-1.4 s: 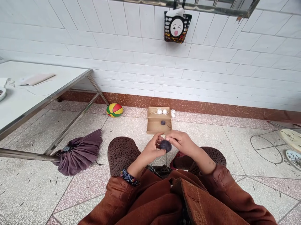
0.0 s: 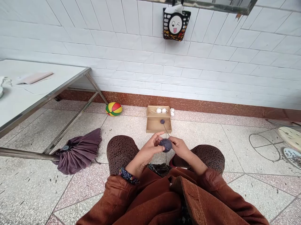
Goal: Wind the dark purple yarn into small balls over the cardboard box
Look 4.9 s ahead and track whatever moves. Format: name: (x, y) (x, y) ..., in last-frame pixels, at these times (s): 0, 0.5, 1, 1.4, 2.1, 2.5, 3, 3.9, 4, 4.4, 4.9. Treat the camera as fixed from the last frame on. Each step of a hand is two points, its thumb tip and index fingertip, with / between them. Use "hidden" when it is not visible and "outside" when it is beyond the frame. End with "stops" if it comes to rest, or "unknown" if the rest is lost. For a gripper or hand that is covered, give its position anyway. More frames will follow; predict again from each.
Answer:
larger dark purple yarn ball: (166, 145) (163, 143) (163, 141) (162, 142) (166, 143) (163, 142) (164, 141) (164, 142) (162, 140) (161, 140) (166, 144)
left hand: (164, 149)/(165, 134) (165, 148)/(162, 133) (163, 144)/(164, 133) (164, 146)/(163, 138) (166, 147)/(167, 139) (167, 146)/(164, 140) (164, 145)/(165, 135) (164, 147)/(167, 136) (163, 144)/(164, 136) (165, 144)/(163, 137) (169, 147)/(170, 140)
right hand: (167, 141)/(167, 146) (167, 148)/(166, 151) (165, 146)/(164, 149) (167, 148)/(165, 151) (165, 145)/(165, 149) (168, 144)/(168, 148) (166, 139)/(167, 143) (165, 137)/(167, 141) (165, 141)/(167, 145) (164, 143)/(164, 147) (163, 139)/(163, 142)

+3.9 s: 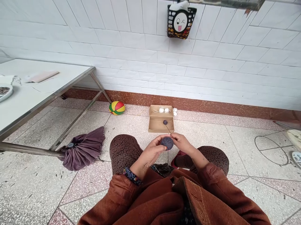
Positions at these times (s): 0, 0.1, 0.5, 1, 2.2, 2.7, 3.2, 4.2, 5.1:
larger dark purple yarn ball: (167, 143) (165, 141) (164, 141) (169, 145) (167, 146) (161, 140) (167, 146) (162, 141) (158, 138)
left hand: (167, 148)/(170, 136) (166, 145)/(166, 136) (168, 145)/(166, 137) (172, 148)/(173, 141) (168, 151)/(165, 133) (162, 144)/(158, 132) (168, 153)/(166, 132) (163, 146)/(158, 129) (159, 140)/(155, 130)
right hand: (168, 138)/(170, 142) (168, 142)/(169, 146) (166, 144)/(167, 148) (166, 140)/(166, 143) (165, 135)/(165, 138) (163, 157)/(164, 160) (167, 135)/(167, 139) (164, 152)/(165, 156) (162, 150)/(163, 154)

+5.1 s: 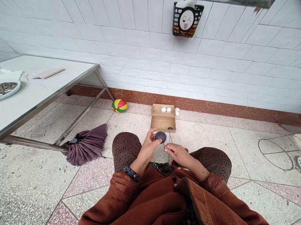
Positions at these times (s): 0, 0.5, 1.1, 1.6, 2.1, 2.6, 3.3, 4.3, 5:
larger dark purple yarn ball: (160, 137) (167, 145) (159, 136) (167, 146) (159, 137) (162, 134) (170, 144) (166, 138) (171, 145)
left hand: (162, 140)/(157, 129) (168, 151)/(165, 131) (162, 140)/(156, 126) (166, 155)/(167, 130) (162, 141)/(160, 132) (163, 139)/(163, 129) (169, 149)/(170, 130) (166, 142)/(167, 134) (171, 149)/(170, 133)
right hand: (164, 150)/(165, 154) (167, 136)/(166, 139) (163, 151)/(164, 154) (167, 134)/(167, 139) (165, 146)/(164, 148) (167, 138)/(166, 141) (168, 134)/(169, 138) (170, 140)/(169, 143) (170, 133)/(170, 137)

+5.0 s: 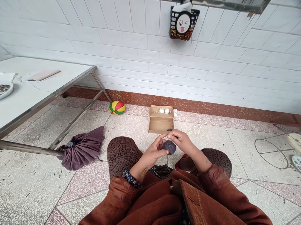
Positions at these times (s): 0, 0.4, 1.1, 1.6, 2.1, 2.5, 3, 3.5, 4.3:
larger dark purple yarn ball: (169, 148) (161, 139) (167, 144) (159, 139) (162, 141) (156, 138) (166, 148) (161, 142) (157, 138)
left hand: (169, 152)/(169, 135) (162, 140)/(161, 136) (166, 148)/(167, 135) (161, 142)/(159, 134) (162, 146)/(163, 132) (159, 142)/(157, 133) (166, 154)/(166, 134) (163, 145)/(160, 135) (159, 141)/(158, 134)
right hand: (169, 135)/(168, 139) (166, 150)/(167, 154) (169, 137)/(168, 141) (165, 156)/(165, 159) (168, 142)/(168, 146) (165, 158)/(164, 161) (166, 139)/(167, 144) (168, 161)/(168, 165) (165, 157)/(165, 160)

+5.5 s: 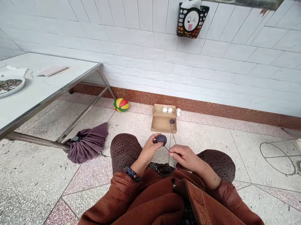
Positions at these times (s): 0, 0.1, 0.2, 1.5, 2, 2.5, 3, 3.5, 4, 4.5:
larger dark purple yarn ball: (161, 140) (164, 143) (169, 148) (164, 141) (173, 152) (166, 145) (172, 150) (164, 140) (171, 148) (164, 141)
left hand: (163, 144)/(162, 135) (167, 149)/(166, 137) (170, 155)/(169, 136) (164, 143)/(164, 137) (173, 159)/(174, 137) (167, 146)/(168, 141) (173, 155)/(172, 138) (165, 143)/(164, 138) (172, 153)/(171, 137) (167, 144)/(165, 137)
right hand: (169, 154)/(169, 157) (170, 150)/(168, 152) (169, 141)/(168, 144) (171, 146)/(171, 150) (168, 140)/(169, 143) (170, 151)/(171, 155) (171, 139)/(171, 142) (170, 149)/(169, 152) (170, 138)/(169, 141) (169, 155)/(169, 159)

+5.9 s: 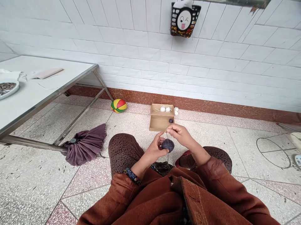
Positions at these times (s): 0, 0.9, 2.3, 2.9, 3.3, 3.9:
larger dark purple yarn ball: (168, 146) (169, 138) (165, 131) (171, 143) (168, 137) (171, 143)
left hand: (169, 151)/(165, 133) (169, 143)/(168, 126) (165, 131)/(163, 127) (171, 145)/(172, 132) (168, 138)/(167, 130) (171, 147)/(171, 132)
right hand: (167, 130)/(167, 134) (170, 130)/(169, 133) (167, 141)/(167, 143) (173, 135)/(172, 137) (170, 142)/(169, 143) (173, 134)/(173, 137)

